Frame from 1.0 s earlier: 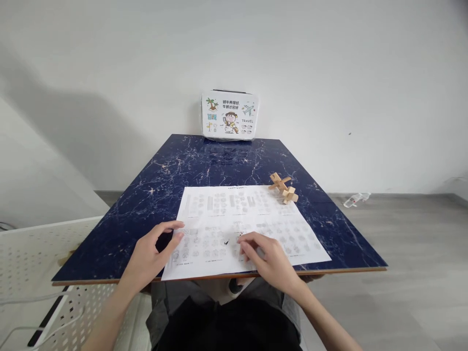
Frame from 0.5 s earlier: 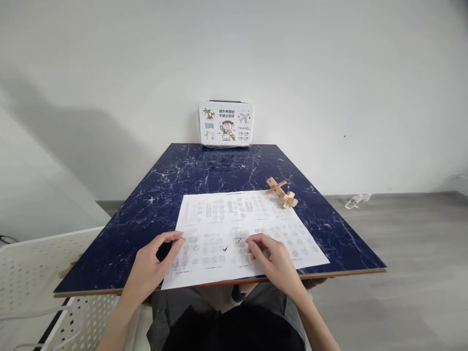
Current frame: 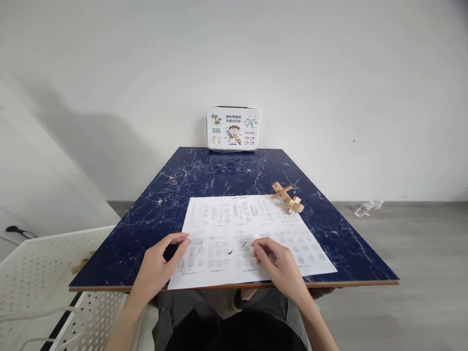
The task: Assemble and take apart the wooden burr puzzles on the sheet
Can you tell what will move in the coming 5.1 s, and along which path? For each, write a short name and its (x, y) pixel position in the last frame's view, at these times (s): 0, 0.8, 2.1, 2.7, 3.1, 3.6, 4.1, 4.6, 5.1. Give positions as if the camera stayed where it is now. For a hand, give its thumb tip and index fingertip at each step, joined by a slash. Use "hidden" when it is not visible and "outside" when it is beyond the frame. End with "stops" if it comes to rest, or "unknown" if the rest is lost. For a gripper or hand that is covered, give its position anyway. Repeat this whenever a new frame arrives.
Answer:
burr puzzle of flat brown wooden slats: (282, 192) (282, 192) (282, 192) (280, 186) (278, 186) (256, 211) (250, 242) stops
left hand: (188, 243)/(188, 238) (185, 243)/(186, 239) (184, 240)/(184, 239) (184, 241)/(184, 238) (184, 241)/(183, 238) (188, 242)/(187, 234) (253, 269)/(248, 223) (252, 263)/(252, 228) (254, 267)/(252, 226)
right hand: (256, 245)/(252, 252) (254, 244)/(250, 252) (269, 190)/(279, 185) (276, 189)/(281, 184) (273, 193)/(273, 188) (262, 210)/(268, 222) (254, 245)/(264, 252) (256, 243)/(251, 241) (257, 241)/(252, 237)

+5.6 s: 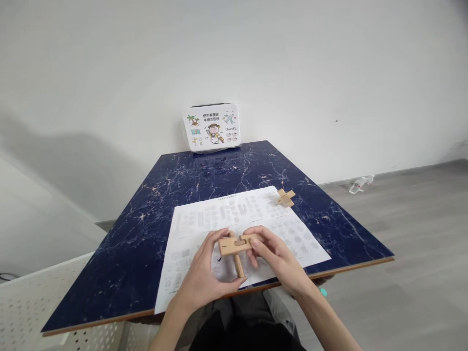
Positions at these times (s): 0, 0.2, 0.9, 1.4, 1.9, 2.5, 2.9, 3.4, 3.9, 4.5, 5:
burr puzzle of flat brown wooden slats: (235, 249) (232, 248) (235, 255) (237, 255) (230, 234) (259, 231) (270, 230) (245, 223) (206, 217) (166, 211) (178, 214)
left hand: (240, 275)/(230, 232) (238, 271)/(230, 232) (241, 279)/(226, 226) (240, 281)/(232, 232) (232, 237)/(234, 251) (248, 243)/(245, 261) (272, 240)/(270, 231) (281, 242)/(277, 216) (218, 213)/(216, 198) (197, 212)/(199, 203) (206, 213)/(210, 202)
right hand: (253, 237)/(244, 237) (269, 224)/(261, 223) (249, 252)/(242, 245) (247, 237)/(245, 239) (246, 235)/(241, 233) (275, 218)/(270, 217) (276, 221)/(267, 217) (280, 219)/(273, 215) (277, 224)/(272, 219) (273, 225)/(270, 222) (282, 200)/(288, 195)

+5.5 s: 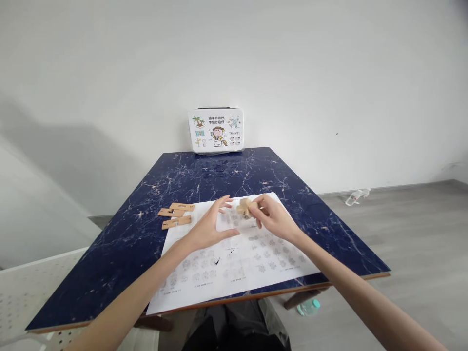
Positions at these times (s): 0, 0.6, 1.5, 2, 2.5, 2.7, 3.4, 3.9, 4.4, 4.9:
burr puzzle of pale wooden blocks: (246, 208) (229, 212) (232, 209) (231, 217) (228, 215) (228, 215) (229, 218) (229, 217) (232, 219) (233, 219)
left hand: (238, 231)/(231, 197) (235, 224)/(230, 203) (224, 208)/(232, 205) (233, 226)/(237, 214) (233, 221)/(234, 212) (233, 223)/(235, 212) (231, 215)/(234, 221) (235, 224)/(234, 215) (235, 225)/(237, 218) (234, 229)/(239, 210)
right hand: (250, 205)/(255, 209) (236, 217)/(238, 220) (240, 212)/(238, 213) (239, 213)/(231, 210) (237, 217)/(236, 217) (236, 218)/(242, 224) (236, 217)/(242, 223) (237, 211)/(246, 224) (238, 210)/(252, 230) (239, 210)/(258, 231)

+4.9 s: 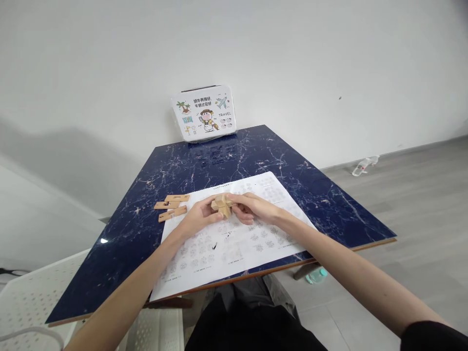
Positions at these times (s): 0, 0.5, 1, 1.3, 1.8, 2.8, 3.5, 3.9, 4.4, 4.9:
left hand: (224, 215)/(230, 195) (227, 220)/(229, 198) (221, 209)/(225, 206) (231, 222)/(226, 219) (229, 216)/(227, 201) (207, 200)/(205, 186) (218, 199)/(222, 203) (218, 199)/(223, 201) (220, 202)/(224, 206) (212, 203)/(217, 201)
right hand: (226, 196)/(249, 215) (225, 195)/(246, 215) (222, 219)/(215, 192) (219, 224)/(211, 201) (217, 224)/(210, 197) (225, 208)/(222, 190) (221, 214)/(218, 194) (221, 212)/(225, 195) (221, 212)/(226, 194) (227, 216)/(224, 197)

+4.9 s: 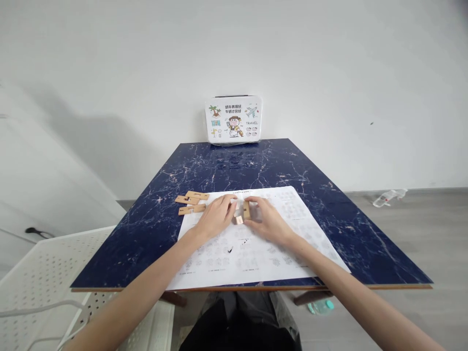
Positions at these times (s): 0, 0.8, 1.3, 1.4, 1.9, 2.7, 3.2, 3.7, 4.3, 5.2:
burr puzzle of pale wooden blocks: (244, 213) (241, 212) (238, 214) (238, 214) (229, 203) (223, 195) (222, 196) (223, 196) (225, 195) (212, 196)
left hand: (235, 204)/(238, 203) (229, 202)/(234, 200) (248, 230)/(244, 205) (250, 228)/(243, 205) (239, 211)/(229, 199) (232, 202)/(222, 187) (229, 206)/(220, 187) (230, 201)/(223, 186) (232, 200)/(227, 186) (207, 211)/(199, 190)
right hand: (246, 220)/(246, 201) (241, 222)/(239, 208) (256, 220)/(245, 201) (261, 213)/(252, 199) (259, 211)/(254, 203) (258, 212)/(252, 204) stops

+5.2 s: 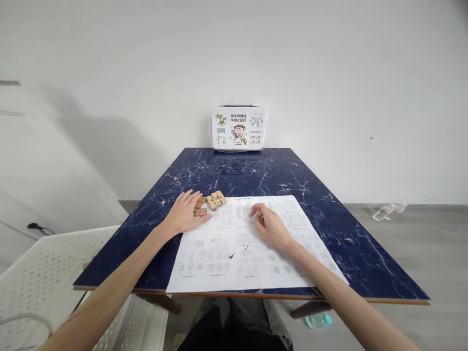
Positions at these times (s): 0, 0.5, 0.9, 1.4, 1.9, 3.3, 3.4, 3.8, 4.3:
burr puzzle of flat brown wooden slats: (199, 206) (191, 207) (186, 206) (178, 205) (179, 206) (185, 206) (186, 205) (194, 213) (269, 244)
left hand: (211, 215)/(204, 194) (202, 214)/(197, 198) (196, 213)/(189, 200) (190, 211)/(175, 202) (191, 211)/(173, 206) (189, 214)/(184, 211) (185, 214)/(184, 210) (189, 220)/(185, 225) (259, 244)/(247, 253)
right hand: (258, 220)/(252, 212) (257, 221)/(252, 214) (257, 220)/(252, 214) (257, 220)/(251, 214) (256, 221)/(251, 214) (257, 221)/(251, 214) (258, 221)/(251, 215) (258, 220)/(252, 216) (262, 225)/(264, 243)

